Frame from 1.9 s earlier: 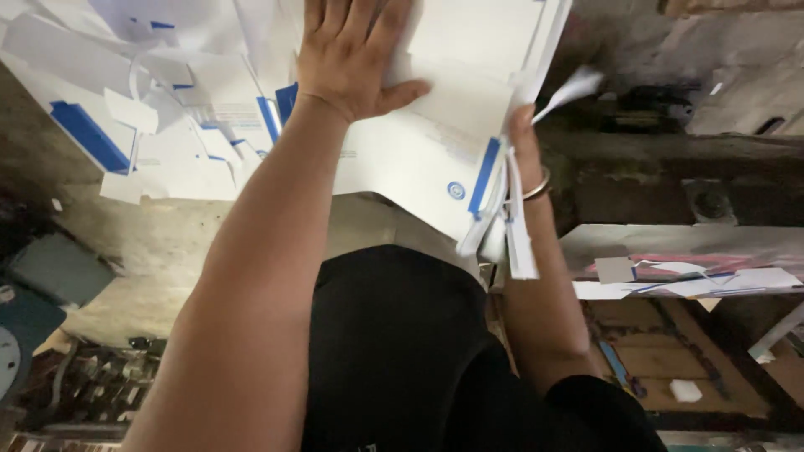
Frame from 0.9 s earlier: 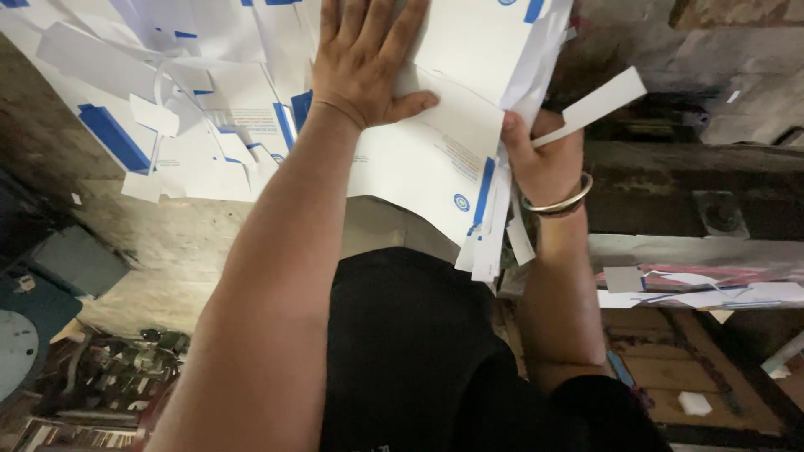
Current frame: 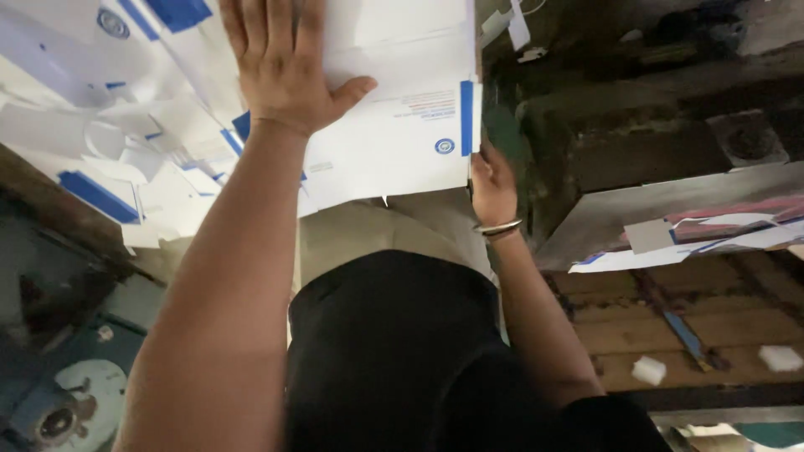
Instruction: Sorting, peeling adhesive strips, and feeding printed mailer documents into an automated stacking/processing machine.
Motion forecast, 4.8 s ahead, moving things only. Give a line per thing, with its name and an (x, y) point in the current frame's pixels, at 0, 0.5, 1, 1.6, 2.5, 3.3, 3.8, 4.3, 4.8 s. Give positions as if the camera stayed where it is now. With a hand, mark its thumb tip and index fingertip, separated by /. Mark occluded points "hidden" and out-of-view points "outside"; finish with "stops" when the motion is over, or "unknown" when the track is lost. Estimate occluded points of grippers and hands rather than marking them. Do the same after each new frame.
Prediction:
stack of white and blue printed mailer sheets: (320, 75) (320, 75) (320, 75) (320, 69) (318, 66) (320, 90) (318, 100) (318, 82) (318, 82)
bunch of white paper trim strips: hidden hidden hidden (465, 133) (485, 117) (474, 143) (453, 122) outside hidden
left hand: (363, 83)/outside (373, 71)/outside (372, 67)/outside (385, 67)/outside (366, 85)/outside (366, 92)/outside (368, 95)/outside (361, 89)/outside (376, 81)/outside
right hand: (479, 155)/(483, 139) (474, 160)/(478, 149) (468, 157)/(483, 134) (460, 165)/(436, 142) (501, 65)/(484, 78) (472, 61)/(438, 63) (443, 80)/(424, 99) outside (469, 153)/(464, 145)

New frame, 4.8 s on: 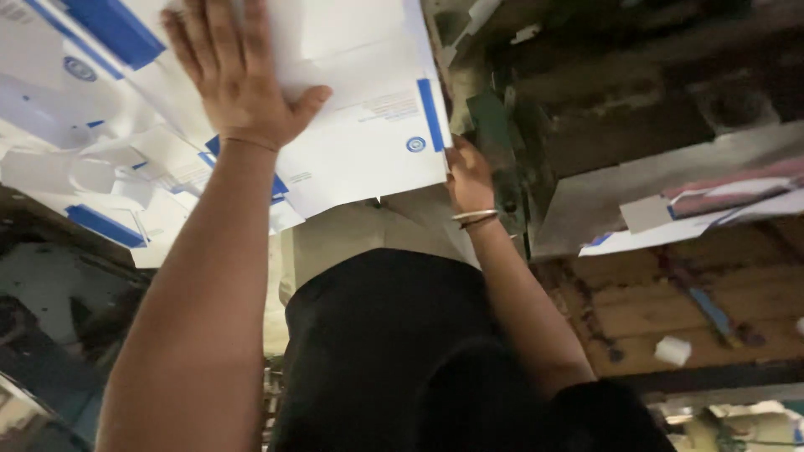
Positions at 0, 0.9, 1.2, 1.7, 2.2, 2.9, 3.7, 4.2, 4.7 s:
stack of white and blue printed mailer sheets: (283, 82) (283, 82) (283, 82) (283, 82) (283, 82) (283, 82) (275, 89) (275, 83) (252, 72)
bunch of white paper trim strips: hidden (449, 113) (447, 118) (447, 118) (447, 118) (439, 85) (422, 81) (407, 72) outside
left hand: (333, 81)/outside (322, 82)/outside (333, 88)/(259, 3) (324, 100)/(262, 9) (329, 102)/(266, 11) (325, 99)/(256, 6) (332, 103)/(260, 6) (329, 98)/(250, 1) (320, 98)/(243, 1)
right hand: (449, 144)/(446, 136) (452, 131)/(443, 135) (461, 93)/(464, 117) (459, 120)/(452, 118) (457, 99)/(458, 115) (433, 57)/(436, 61) (410, 63)/(384, 54) (400, 66)/(381, 72) outside

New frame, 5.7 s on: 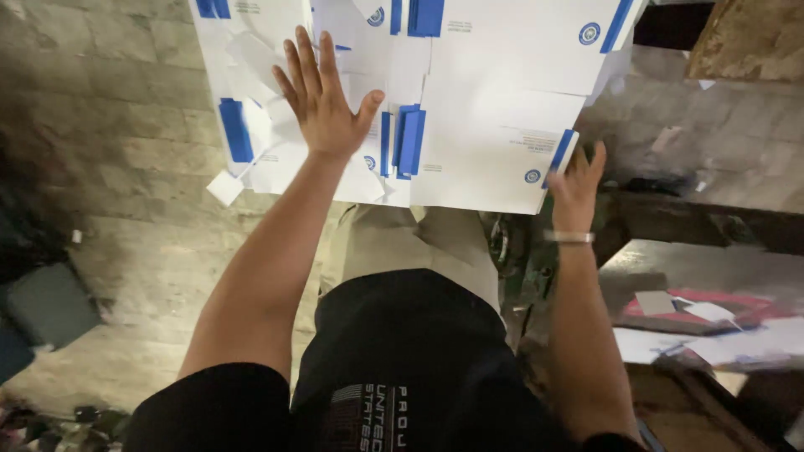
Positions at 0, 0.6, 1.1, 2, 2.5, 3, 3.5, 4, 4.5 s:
stack of white and blue printed mailer sheets: (408, 82) (413, 97) (412, 100) (381, 67) (366, 71) (369, 70) (377, 82) (395, 100) (429, 81)
left hand: (379, 86)/(322, 30) (380, 90)/(334, 42) (378, 95)/(333, 46) (363, 85)/(313, 36) (362, 80)/(312, 30) (358, 81)/(307, 32) (365, 86)/(315, 37) (364, 85)/(318, 39) (373, 80)/(335, 30)
right hand: (536, 176)/(584, 142) (543, 131)/(560, 117) (537, 145)/(541, 129) (566, 126)/(555, 109) (546, 110)/(540, 106) (569, 86)/(547, 78) (512, 148)/(530, 123) (523, 165)/(534, 140) (543, 163)/(534, 134)

